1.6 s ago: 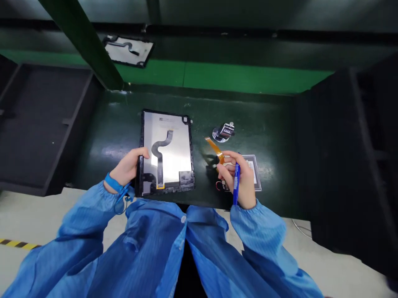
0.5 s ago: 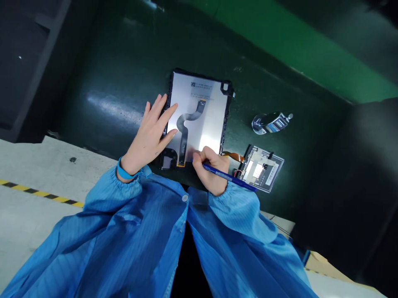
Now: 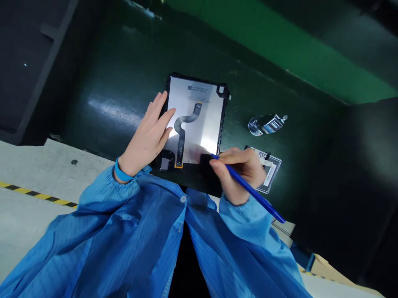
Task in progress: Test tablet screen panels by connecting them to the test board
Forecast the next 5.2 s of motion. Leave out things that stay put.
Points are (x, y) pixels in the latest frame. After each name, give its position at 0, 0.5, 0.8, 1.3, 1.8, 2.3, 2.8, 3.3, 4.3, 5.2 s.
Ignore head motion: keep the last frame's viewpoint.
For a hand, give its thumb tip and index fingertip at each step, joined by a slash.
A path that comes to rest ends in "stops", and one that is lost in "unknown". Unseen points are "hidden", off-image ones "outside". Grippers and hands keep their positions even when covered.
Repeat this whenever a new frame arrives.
tablet screen panel with silver back: (195, 126) (195, 126) (195, 126) (195, 126) (195, 126) (195, 126) (195, 126) (195, 126) (190, 147) (241, 138)
tablet screen panel with silver back: hidden hidden hidden hidden hidden hidden hidden hidden (152, 137) (182, 131)
blue marker pen: (250, 190) (245, 167) (273, 174) (275, 181) (268, 180) (276, 183) (277, 183) (276, 183) (191, 196) (321, 241)
orange ribbon cable of the test board: (221, 152) (215, 149) (227, 150) (227, 155) (228, 155) (230, 156) (230, 157) (230, 157) (249, 159) (249, 159)
left hand: (179, 128)/(183, 112) (206, 132)/(196, 140) (222, 121)/(225, 158) (231, 151)/(229, 149) (234, 156)/(239, 159) (232, 154)/(233, 154) (233, 157)/(233, 157) (236, 156)/(237, 158) (143, 126)/(147, 115) (165, 142)/(158, 132)
right hand: (217, 153)/(222, 162) (223, 160)/(223, 150) (238, 153)/(231, 151) (240, 158)/(236, 159) (238, 156)/(235, 159) (241, 158)/(238, 160) (241, 158)/(238, 162) (240, 158)/(234, 161) (182, 191)/(175, 186) (288, 204)/(310, 204)

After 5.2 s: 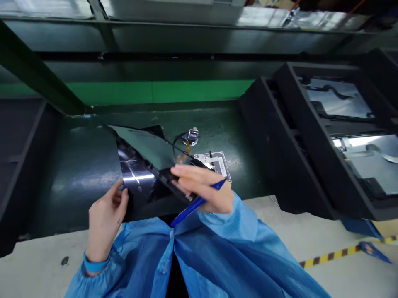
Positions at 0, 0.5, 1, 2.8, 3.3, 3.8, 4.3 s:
tablet screen panel with silver back: (159, 161) (117, 150) (135, 176) (164, 185) (164, 184) (173, 184) (176, 192)
tablet screen panel with silver back: (142, 172) (140, 132) (140, 132) (140, 132) (140, 132) (140, 132) hidden
blue marker pen: (198, 203) (202, 213) (219, 170) (271, 230) (220, 184) (184, 151) (200, 102)
clear protective film: hidden hidden hidden (163, 184) (163, 183) (130, 169) (105, 164)
right hand: (181, 190)/(173, 185) (181, 187)/(180, 184) (215, 157)/(211, 156) (218, 223)/(227, 252) unknown

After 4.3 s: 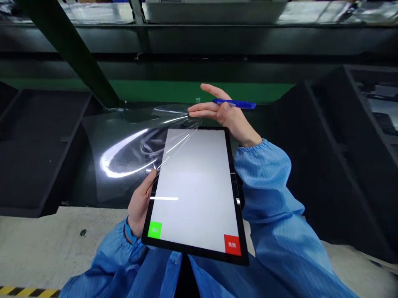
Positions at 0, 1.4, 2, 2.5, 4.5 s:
tablet screen panel with silver back: (195, 190) (201, 180) (201, 176) (199, 174) (190, 174)
blue marker pen: (235, 103) (236, 95) (240, 92) (244, 91) (126, 262)
clear protective film: (137, 153) (131, 139) (125, 138) (124, 137) (124, 208)
left hand: (159, 170)/(172, 159) (157, 167)/(153, 147) (158, 167)/(150, 148) (157, 163)/(152, 151) (159, 180)/(161, 182)
right hand: (223, 98)/(200, 85) (225, 85)/(199, 91) (240, 75)/(200, 91) (245, 74)/(203, 89) (150, 286)/(124, 286)

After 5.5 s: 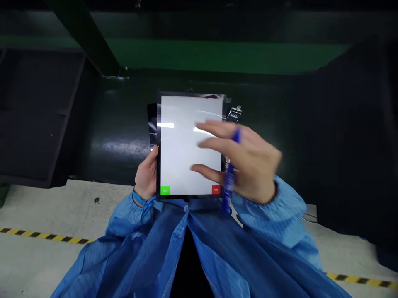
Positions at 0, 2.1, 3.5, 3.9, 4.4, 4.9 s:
tablet screen panel with silver back: (190, 147) (171, 183) (171, 150) stops
blue marker pen: (231, 170) (240, 159) (223, 161) (218, 162) (217, 162) (248, 140)
orange ribbon cable of the test board: hidden (226, 151) (201, 150) (198, 151) (197, 152) (219, 151)
left hand: (156, 145)/(174, 137) (143, 154)/(155, 146) (194, 151)/(194, 151) (197, 150)/(192, 152) (190, 151)/(191, 154) (175, 162)/(181, 150)
right hand: (191, 174)/(183, 142) (217, 146)/(210, 143) (198, 152)/(214, 149) (195, 151)/(211, 149) (194, 152)/(210, 149) (220, 132)/(232, 126)

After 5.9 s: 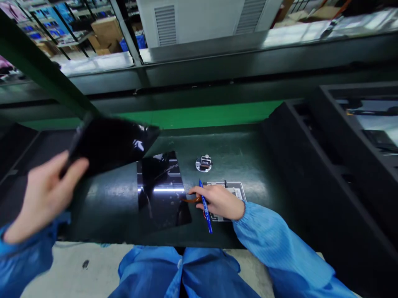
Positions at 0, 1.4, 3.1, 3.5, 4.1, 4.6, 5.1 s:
tablet screen panel with silver back: (112, 145) (112, 116) stops
tablet screen panel with silver back: (163, 190) (118, 201) (164, 191) stops
blue marker pen: (205, 207) (229, 193) (202, 189) (198, 191) (199, 199) (197, 201) (195, 203)
orange ribbon cable of the test board: (192, 199) (206, 180) (182, 186) (182, 189) (180, 186) (181, 188) (182, 189)
left hand: (86, 165)/(99, 151) (119, 227)/(115, 212) (169, 178)/(164, 191) (180, 185)/(176, 190) (173, 186)/(171, 189) (173, 187)/(172, 192) (174, 188)/(175, 192)
right hand: (198, 206)/(189, 193) (201, 183)/(202, 185) (180, 190)/(185, 186) (178, 190)/(183, 188) (174, 184)/(180, 187) (173, 187)/(179, 190) (174, 187)/(179, 191)

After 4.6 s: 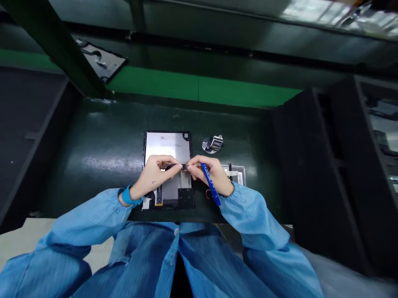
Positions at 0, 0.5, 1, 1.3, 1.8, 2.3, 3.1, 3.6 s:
tablet screen panel with silver back: (168, 170) (168, 170) (168, 170) (168, 170) (168, 170) (168, 170) (127, 143) (139, 177)
blue marker pen: (211, 184) (208, 185) (207, 182) (215, 226) (190, 208) (182, 217) (232, 230) (241, 185)
orange ribbon cable of the test board: (187, 167) (187, 168) (191, 171) (193, 174) stops
left hand: (183, 166)/(180, 171) (183, 168)/(183, 172) (182, 169)/(182, 173) (178, 165)/(180, 167) (177, 165)/(179, 167) (166, 146)/(173, 145) (124, 177)/(125, 168) (144, 179)/(144, 157)
right hand: (185, 167)/(188, 170) (185, 167)/(188, 171) (197, 164)/(194, 167) (179, 193)/(184, 198) (164, 192)/(172, 203) (155, 208)/(152, 198) (207, 187)/(196, 166) (235, 168)/(230, 167)

